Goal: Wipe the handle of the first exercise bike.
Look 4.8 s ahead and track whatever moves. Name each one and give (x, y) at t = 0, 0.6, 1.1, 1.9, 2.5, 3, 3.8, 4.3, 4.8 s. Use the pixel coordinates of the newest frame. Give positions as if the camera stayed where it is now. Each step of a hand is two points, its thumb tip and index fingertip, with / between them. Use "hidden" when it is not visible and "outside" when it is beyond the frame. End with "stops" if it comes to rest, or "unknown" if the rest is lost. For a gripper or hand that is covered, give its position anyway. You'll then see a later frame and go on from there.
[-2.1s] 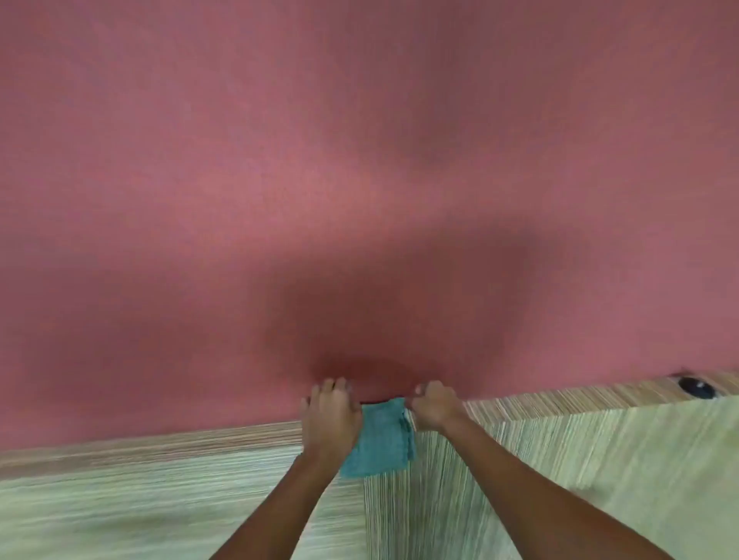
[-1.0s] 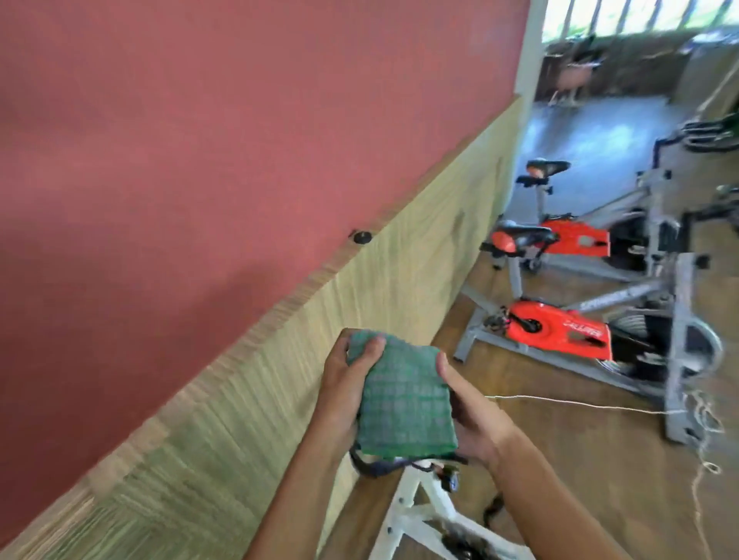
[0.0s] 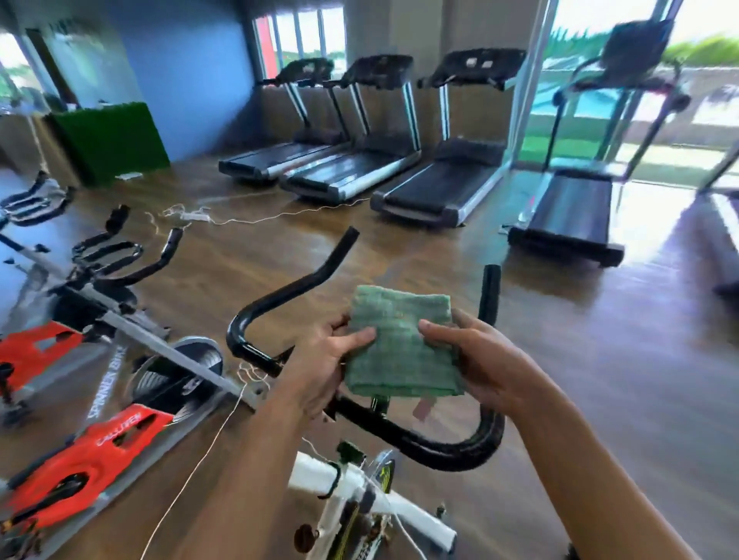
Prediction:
green checkered rag: (402, 343) (490, 352) (525, 367) (495, 312) (499, 288) (496, 343) (512, 266) (430, 254) (410, 276)
left hand: (374, 337)/(374, 319) (470, 353)/(479, 320) (504, 354)/(510, 339) (484, 296)/(489, 307) (475, 298)/(491, 291) (483, 299)/(493, 289) (501, 257)/(503, 265) (409, 250)/(415, 249) (402, 250)/(374, 275)
right hand: (415, 333)/(412, 315) (492, 368)/(496, 328) (505, 369)/(490, 312) (492, 309)/(508, 302) (490, 288)/(509, 277) (491, 342)/(503, 326) (507, 233)/(499, 239) (415, 234)/(409, 238) (401, 268)/(389, 274)

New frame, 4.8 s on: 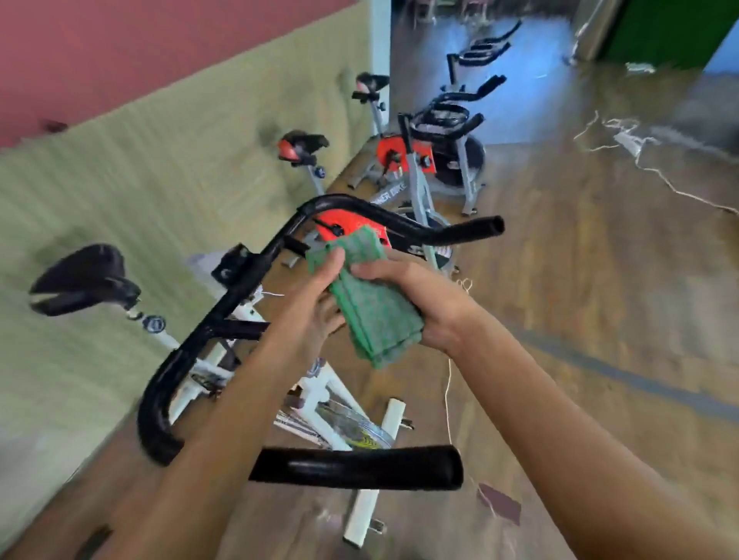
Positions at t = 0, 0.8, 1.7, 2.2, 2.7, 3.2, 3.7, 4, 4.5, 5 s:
green checkered rag: (367, 298) (84, 372) (224, 297) (208, 293) (198, 317) (181, 336) (170, 349) (138, 442) (352, 489) (433, 508)
left hand: (348, 248)/(358, 255) (111, 349)/(94, 362) (210, 280)/(215, 306) (231, 279)/(215, 320) (214, 296)/(202, 343) (194, 312)/(174, 366) (162, 318)/(167, 372) (94, 418)/(135, 465) (283, 461)/(327, 455) (348, 466)/(390, 462)
right hand: (354, 273)/(341, 263) (205, 342)/(205, 325) (219, 334)/(235, 322) (216, 330)/(235, 332) (219, 329)/(228, 331) (213, 335)/(237, 335) (214, 333)/(232, 338) (216, 334)/(238, 346) (222, 334)/(225, 335) (224, 334)/(222, 330)

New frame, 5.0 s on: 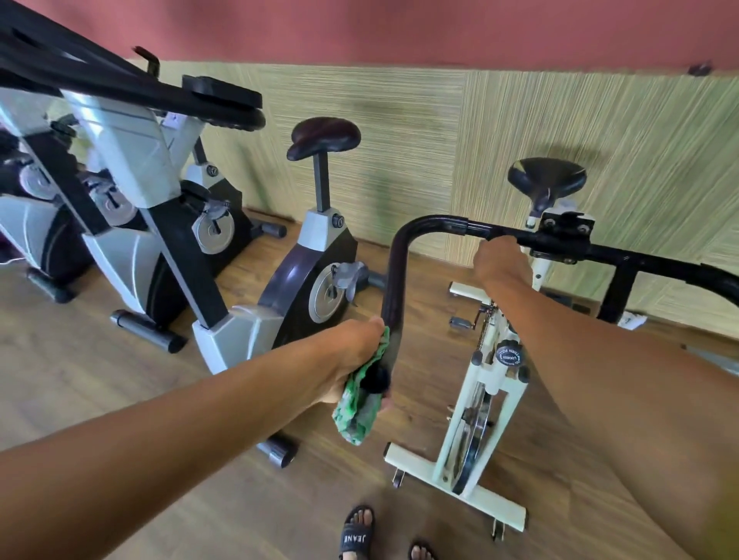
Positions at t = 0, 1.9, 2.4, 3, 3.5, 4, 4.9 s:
green checkered rag: (359, 393) hidden hidden (413, 228) (398, 262) (384, 396) (388, 309)
right hand: (492, 245)/(500, 248) (483, 231)/(500, 256) (485, 230)/(502, 252) (485, 232)/(504, 255) (484, 232)/(489, 260) (487, 238)/(497, 256) (489, 237)/(498, 255)

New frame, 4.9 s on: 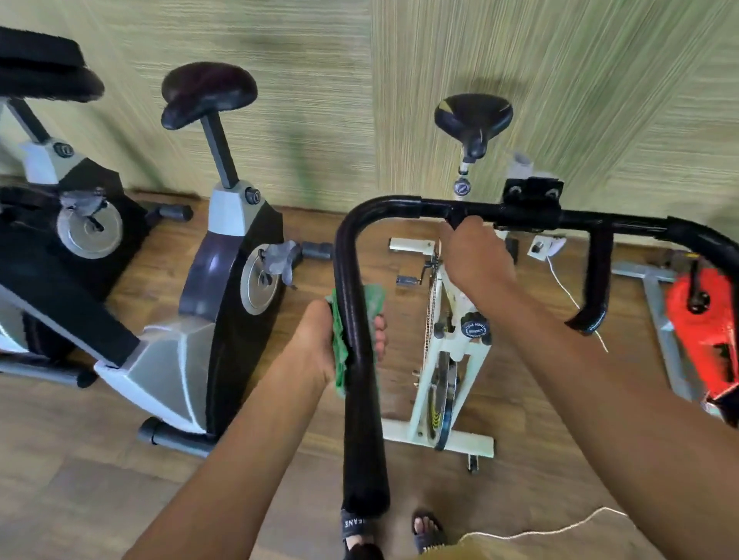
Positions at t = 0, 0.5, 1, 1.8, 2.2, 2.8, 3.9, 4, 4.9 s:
green checkered rag: (349, 337) (369, 210) (360, 216) (372, 466) (314, 483) (386, 339) (370, 468) (359, 349) (363, 229)
left hand: (367, 298)/(381, 313) (405, 204)/(391, 232) (397, 202)/(396, 234) (376, 398)/(401, 406) (309, 372)/(358, 422) (387, 295)/(422, 290) (336, 248)/(350, 262) (338, 246)/(352, 262) (343, 221)/(363, 233)
right hand: (450, 218)/(460, 236) (442, 222)/(455, 234) (453, 228)/(460, 220) (450, 226)/(461, 236) (460, 253)/(474, 243) (396, 305)/(363, 276) (353, 374)/(338, 392) (348, 356)/(336, 373) (344, 225)/(348, 237)

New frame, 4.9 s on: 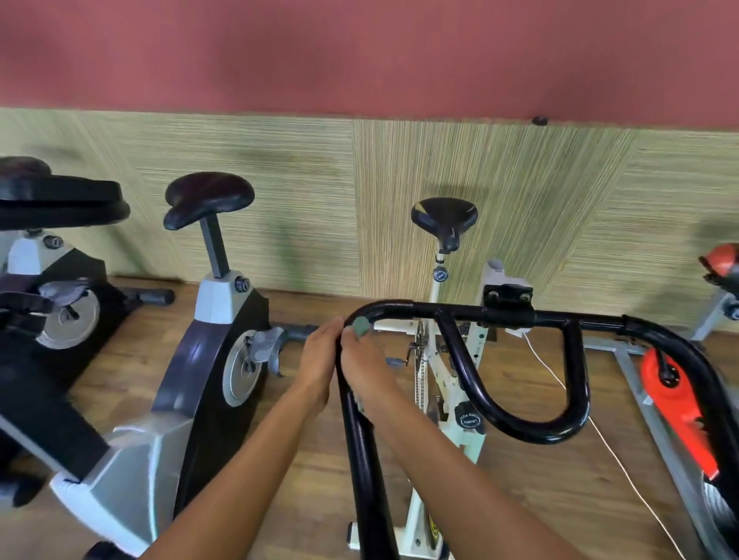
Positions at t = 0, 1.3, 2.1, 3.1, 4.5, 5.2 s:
green checkered rag: (361, 329) (367, 399) (377, 503) (421, 302) (432, 329) (497, 408)
left hand: (344, 322)/(363, 335) (337, 319)/(360, 339) (341, 317)/(362, 335) (379, 291)/(376, 315) (383, 289)/(377, 311) (394, 280)/(382, 309)
right hand: (345, 327)/(347, 335) (349, 409)/(367, 397) (364, 508)/(355, 469) (428, 315)/(425, 302) (437, 347)/(435, 304) (510, 427)/(504, 384)

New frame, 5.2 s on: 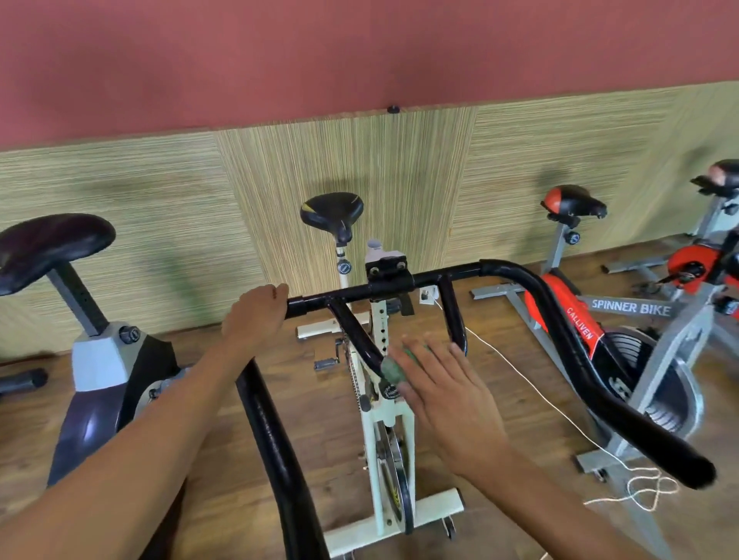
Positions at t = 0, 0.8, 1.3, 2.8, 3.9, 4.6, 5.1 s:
green checkered rag: (394, 369) (436, 288) (447, 318) (341, 318) (441, 316) (422, 395) (348, 340)
left hand: (281, 283)/(277, 314) (292, 287)/(292, 305) (296, 282)/(295, 312) (290, 293)/(291, 295) (293, 300)/(294, 304) (291, 294)/(290, 307) (292, 291)/(292, 302)
right hand: (406, 382)/(396, 347) (437, 291)/(450, 264) (452, 278)/(437, 301) (354, 360)/(327, 322) (463, 287)/(429, 289) (440, 377)/(415, 368) (345, 316)/(325, 321)

